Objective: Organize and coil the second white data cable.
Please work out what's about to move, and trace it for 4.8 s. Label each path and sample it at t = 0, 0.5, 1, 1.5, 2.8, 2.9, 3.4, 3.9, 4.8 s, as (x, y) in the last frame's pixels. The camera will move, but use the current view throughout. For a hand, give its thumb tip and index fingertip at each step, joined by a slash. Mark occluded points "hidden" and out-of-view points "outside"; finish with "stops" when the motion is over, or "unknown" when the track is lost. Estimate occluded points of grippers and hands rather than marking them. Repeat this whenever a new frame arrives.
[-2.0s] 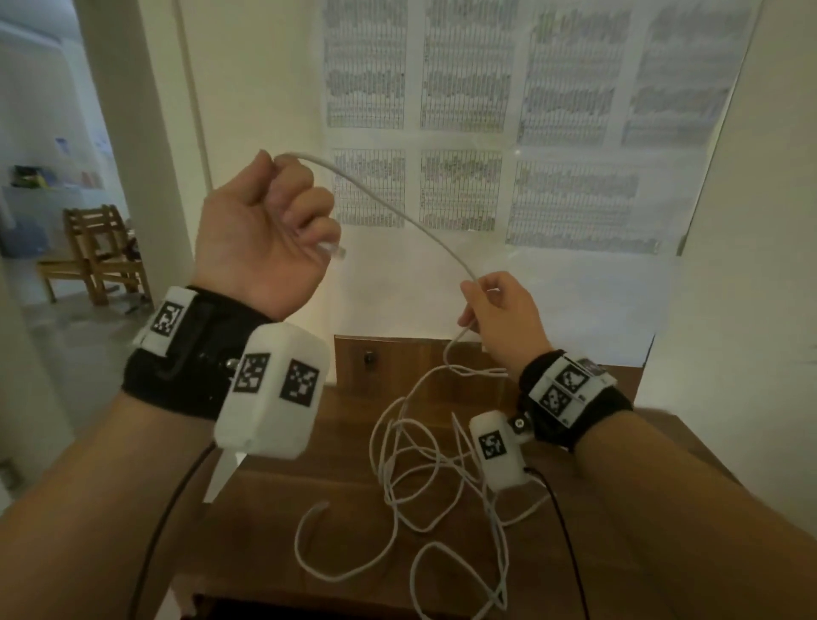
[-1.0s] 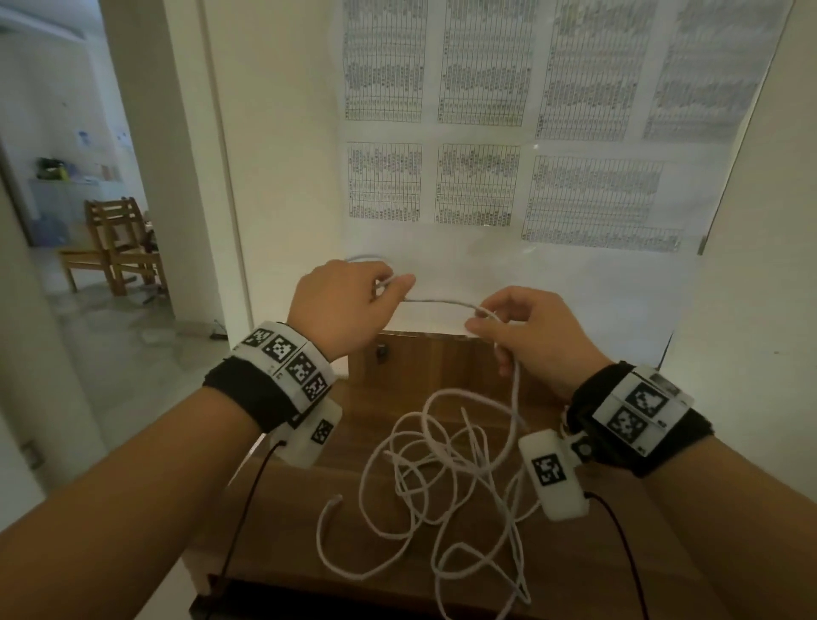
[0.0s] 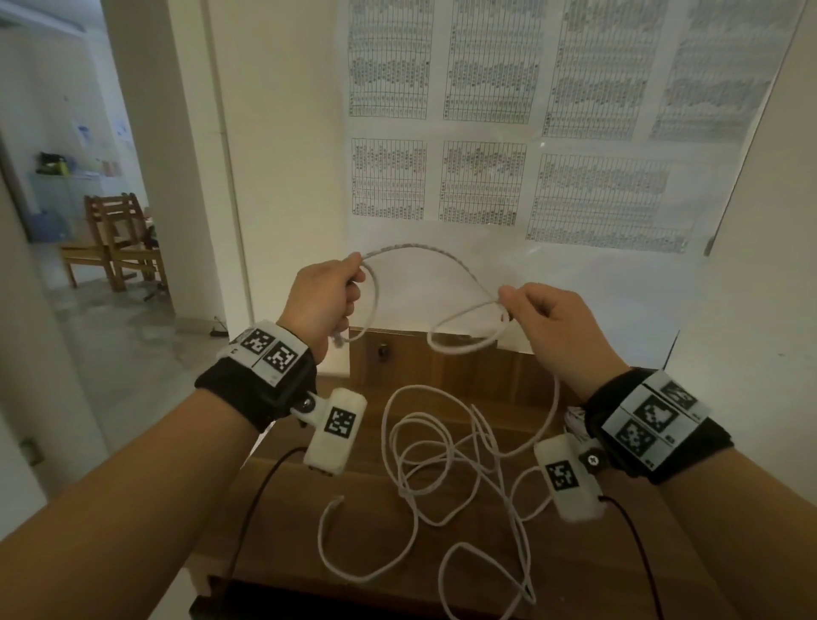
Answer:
left hand: (356, 256)/(362, 280) (428, 285)/(432, 300) (408, 276)/(405, 307) (438, 289)/(430, 321) (351, 217)/(359, 242) (331, 205)/(342, 229) (477, 349)/(457, 358) (424, 298)/(429, 362) (398, 296)/(380, 320)
right hand: (504, 285)/(509, 323) (471, 304)/(477, 331) (501, 296)/(505, 331) (444, 341)/(443, 353) (435, 418)/(432, 378) (447, 407)/(440, 385) (442, 405)/(422, 419) (527, 274)/(512, 331) (427, 334)/(458, 292)

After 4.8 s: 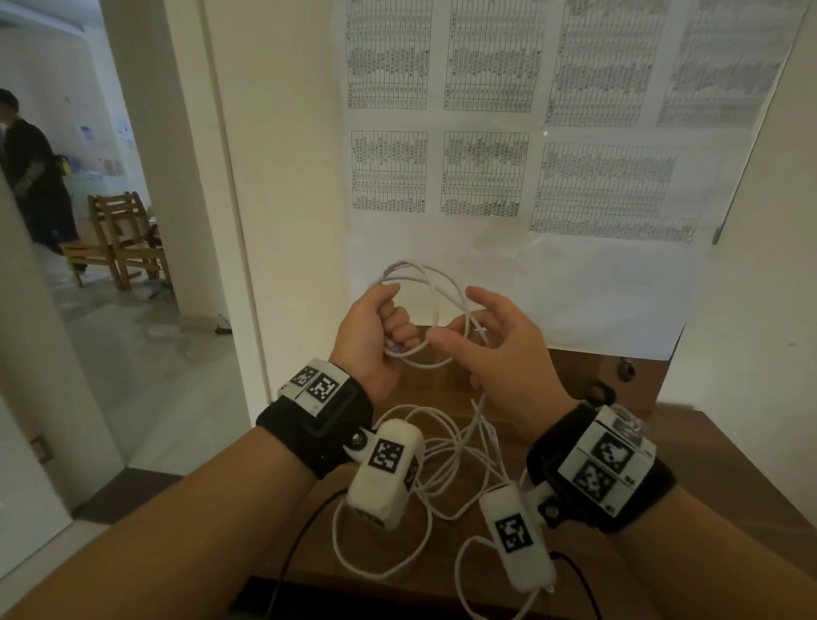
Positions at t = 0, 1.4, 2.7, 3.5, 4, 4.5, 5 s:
long white data cable: (449, 435) (441, 416) (460, 420) (472, 368) (452, 304) (456, 384) (489, 342)
left hand: (400, 290)/(382, 314) (340, 205)/(354, 232) (468, 300)/(424, 332) (423, 260)/(404, 303) (368, 208)/(381, 253) (382, 227)/(393, 270) (506, 338)/(497, 362)
right hand: (430, 328)/(461, 285) (430, 395)/(433, 389) (458, 351)/(469, 318) (473, 308)/(465, 325) (428, 372)/(421, 358) (461, 354)/(461, 351) (459, 346)/(443, 368)

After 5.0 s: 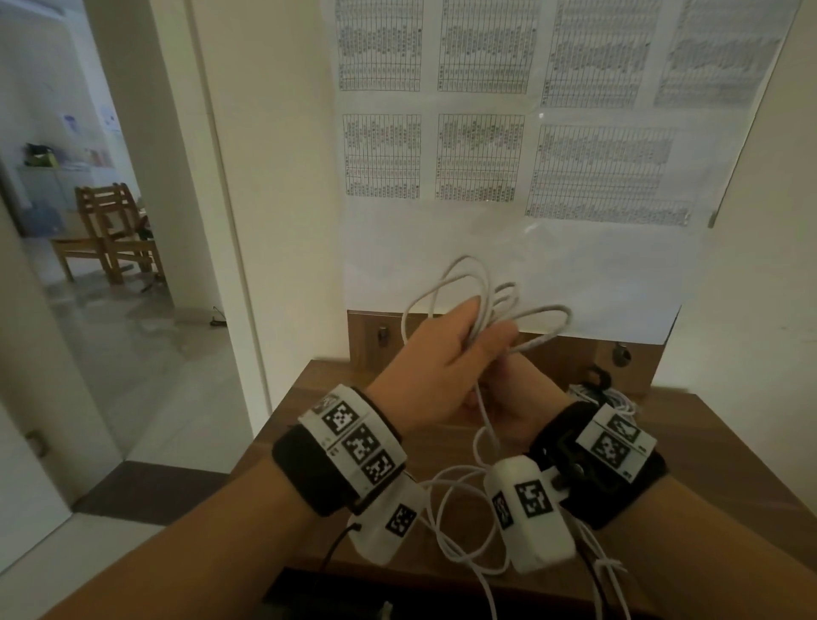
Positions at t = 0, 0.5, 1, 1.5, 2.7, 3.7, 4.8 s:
long white data cable: (485, 326) (450, 357) (459, 378) (460, 408) (403, 322) (462, 414) (407, 310)
left hand: (502, 322)/(493, 346) (391, 251)/(412, 296) (424, 278)/(424, 319) (426, 282)/(433, 332) (328, 234)/(348, 269) (435, 292)/(441, 329) (342, 214)/(352, 258)
right hand: (455, 331)/(439, 353) (454, 311)/(447, 325) (454, 339)/(451, 330) (490, 290)/(474, 337) (451, 369)/(452, 363) (459, 343)/(450, 342) (440, 410)/(432, 397)

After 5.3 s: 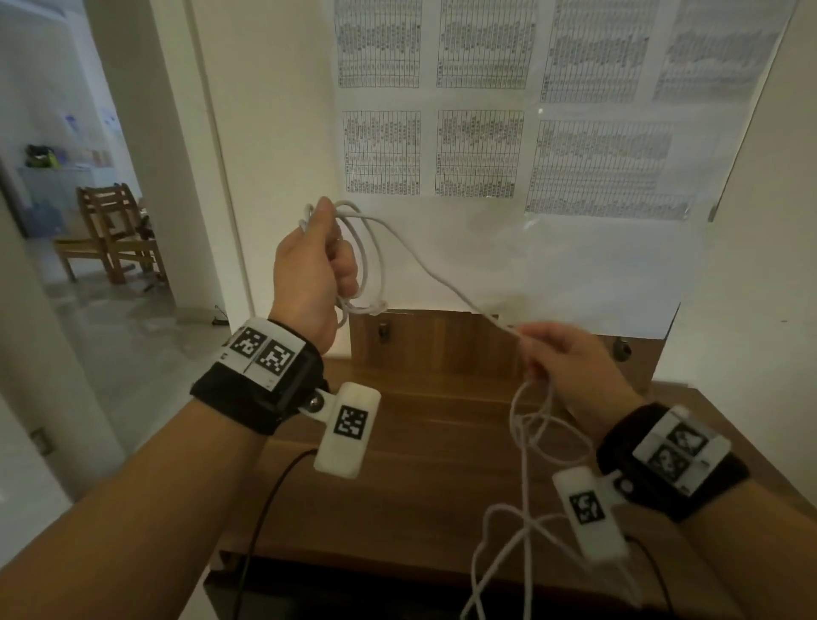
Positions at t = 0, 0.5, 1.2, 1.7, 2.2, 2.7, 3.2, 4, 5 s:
long white data cable: (377, 300) (402, 299) (447, 305) (463, 376) (468, 372) (461, 394) (439, 356) (429, 333) (391, 240)
left hand: (322, 205)/(330, 247) (350, 206)/(357, 249) (382, 205)/(363, 249) (460, 302)/(416, 304) (454, 302)/(440, 315) (463, 266)/(437, 319) (422, 209)/(386, 262) (378, 221)/(371, 265) (302, 158)/(298, 210)
right hand: (523, 342)/(508, 338) (535, 274)/(521, 277) (470, 328)/(478, 333) (479, 254)/(437, 319) (465, 311)/(468, 320) (447, 312)/(460, 321) (465, 363)/(474, 352) (513, 311)/(512, 315) (473, 342)/(458, 352)

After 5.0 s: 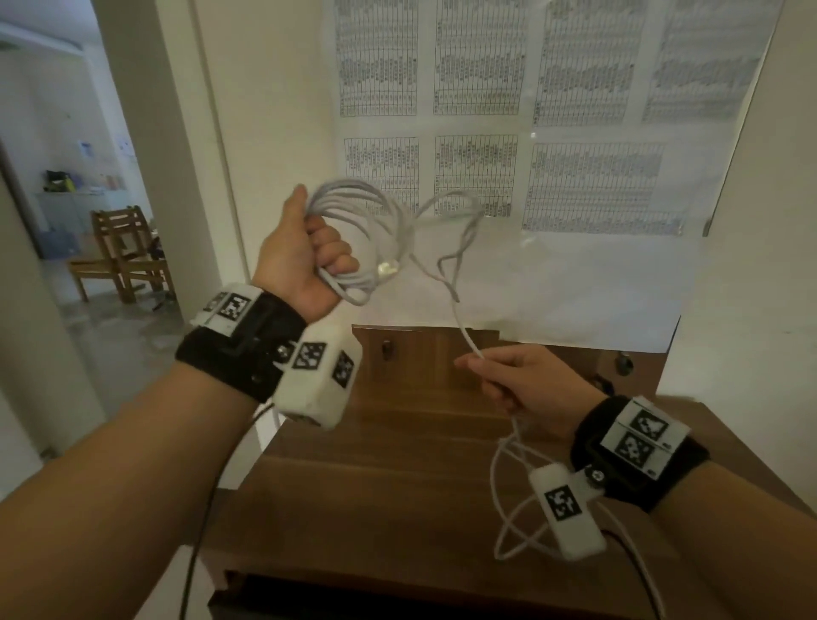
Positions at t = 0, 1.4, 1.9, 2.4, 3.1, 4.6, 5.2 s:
long white data cable: (389, 262) (152, 242) (319, 271) (440, 320) (383, 259) (442, 393) (402, 343)
right hand: (471, 359)/(456, 369) (696, 302)/(705, 313) (554, 345)/(561, 343) (440, 360)/(441, 321) (421, 361)/(409, 360) (443, 369)/(452, 363) (474, 342)/(467, 368)

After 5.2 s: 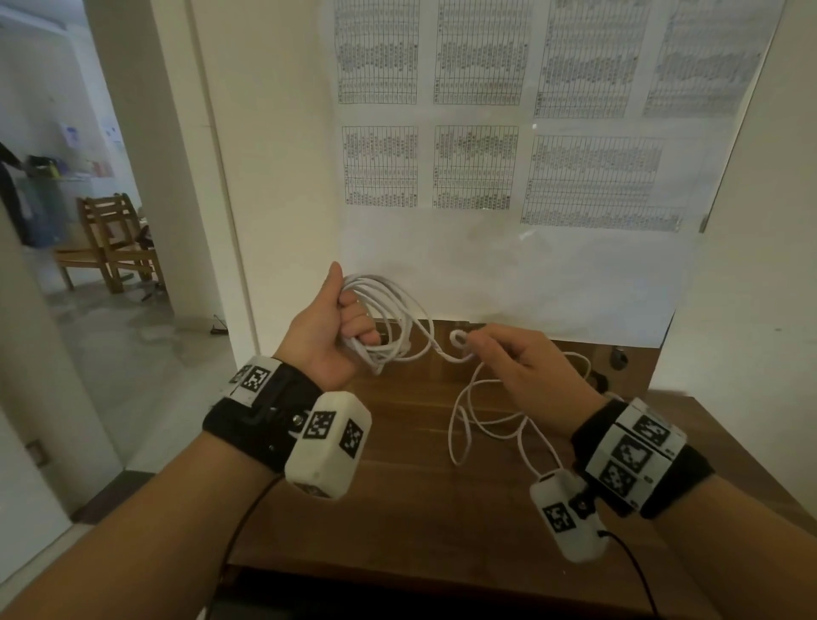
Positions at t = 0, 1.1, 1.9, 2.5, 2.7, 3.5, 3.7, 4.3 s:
long white data cable: (402, 335) (431, 376) (448, 371) (452, 380) (450, 381) (463, 393) (459, 387) (459, 377)
left hand: (337, 264)/(341, 303) (424, 307)/(407, 338) (444, 314)/(439, 329) (437, 318)/(438, 340) (444, 343)/(449, 349) (439, 315)/(429, 359) (433, 315)/(436, 351) (443, 319)/(460, 339)
right hand: (475, 335)/(467, 361) (458, 323)/(479, 333) (454, 347)/(452, 340) (451, 363)/(446, 337) (461, 340)/(461, 341) (448, 357)/(462, 357) (453, 347)/(456, 337) (460, 327)/(467, 336)

